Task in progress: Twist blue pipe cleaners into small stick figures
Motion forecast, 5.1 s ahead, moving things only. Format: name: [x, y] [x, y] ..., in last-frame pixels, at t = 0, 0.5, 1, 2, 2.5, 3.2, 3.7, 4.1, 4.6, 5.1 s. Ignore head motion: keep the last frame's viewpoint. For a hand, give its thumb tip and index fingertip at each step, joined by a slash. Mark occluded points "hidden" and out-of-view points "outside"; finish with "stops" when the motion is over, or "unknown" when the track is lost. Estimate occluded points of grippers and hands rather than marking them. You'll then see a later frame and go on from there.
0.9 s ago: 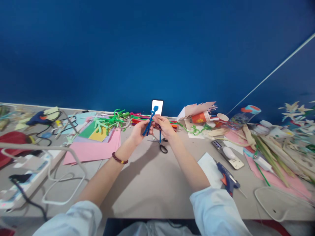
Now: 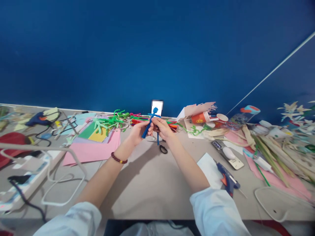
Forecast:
right hand: [152, 119]/[152, 123] [152, 118]/[152, 122] [153, 117]/[153, 122] [154, 121]/[154, 121] [152, 119]/[154, 121] [152, 119]/[152, 118] [153, 120]/[151, 120] [152, 119]/[151, 119] [151, 117]/[150, 116] [153, 120]/[151, 119]

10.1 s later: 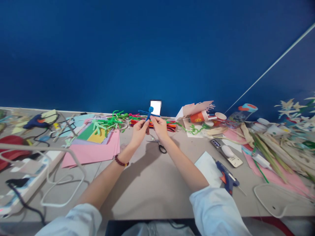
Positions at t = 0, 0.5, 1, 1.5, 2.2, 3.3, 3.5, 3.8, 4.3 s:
right hand: [151, 117]/[149, 120] [153, 116]/[152, 121] [151, 116]/[151, 123] [150, 118]/[147, 117] [150, 117]/[149, 123] [151, 116]/[151, 118] [151, 116]/[152, 119] [150, 117]/[153, 121] [151, 118]/[155, 121]

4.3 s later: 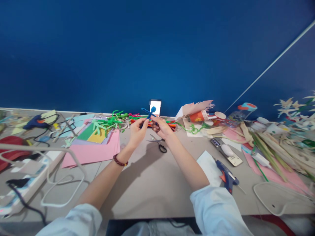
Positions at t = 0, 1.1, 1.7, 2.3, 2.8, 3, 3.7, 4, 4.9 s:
blue pipe cleaner stick figure: [149, 118] [149, 117] [150, 122] [148, 121] [148, 121] [149, 121] [148, 121] [150, 125] [151, 125]
right hand: [151, 117]/[155, 120] [151, 116]/[151, 118] [152, 115]/[152, 121] [151, 116]/[150, 120] [149, 117]/[149, 119] [149, 117]/[149, 120] [149, 119]/[147, 122] stops

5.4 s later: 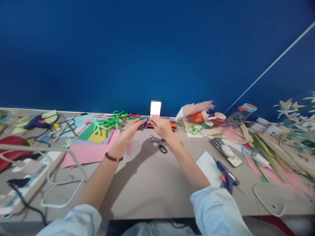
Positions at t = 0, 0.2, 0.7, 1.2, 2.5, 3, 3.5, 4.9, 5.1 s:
blue pipe cleaner stick figure: [149, 122] [149, 121] [149, 121] [151, 123] [152, 117] [154, 117] [157, 119] [152, 117] [152, 117]

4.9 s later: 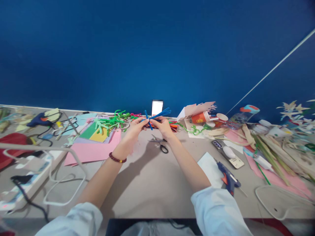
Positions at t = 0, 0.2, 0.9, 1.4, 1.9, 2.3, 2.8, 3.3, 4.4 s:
blue pipe cleaner stick figure: [154, 117] [154, 117] [153, 117] [153, 117] [153, 118] [151, 116] [152, 121] [155, 130] [150, 120]
left hand: [150, 120]/[149, 121] [148, 118]/[148, 121] [150, 119]/[149, 120] [151, 120]/[147, 118] [150, 120]/[147, 118] [148, 118]/[145, 117] [150, 124]/[149, 122] [151, 131]/[150, 128] [147, 121]/[147, 119]
right hand: [151, 120]/[152, 120] [151, 120]/[151, 120] [151, 120]/[151, 121] [151, 119]/[151, 121] [150, 122]/[149, 121] [153, 121]/[150, 121] [153, 121]/[151, 121] [154, 127]/[153, 127] [153, 119]/[150, 121]

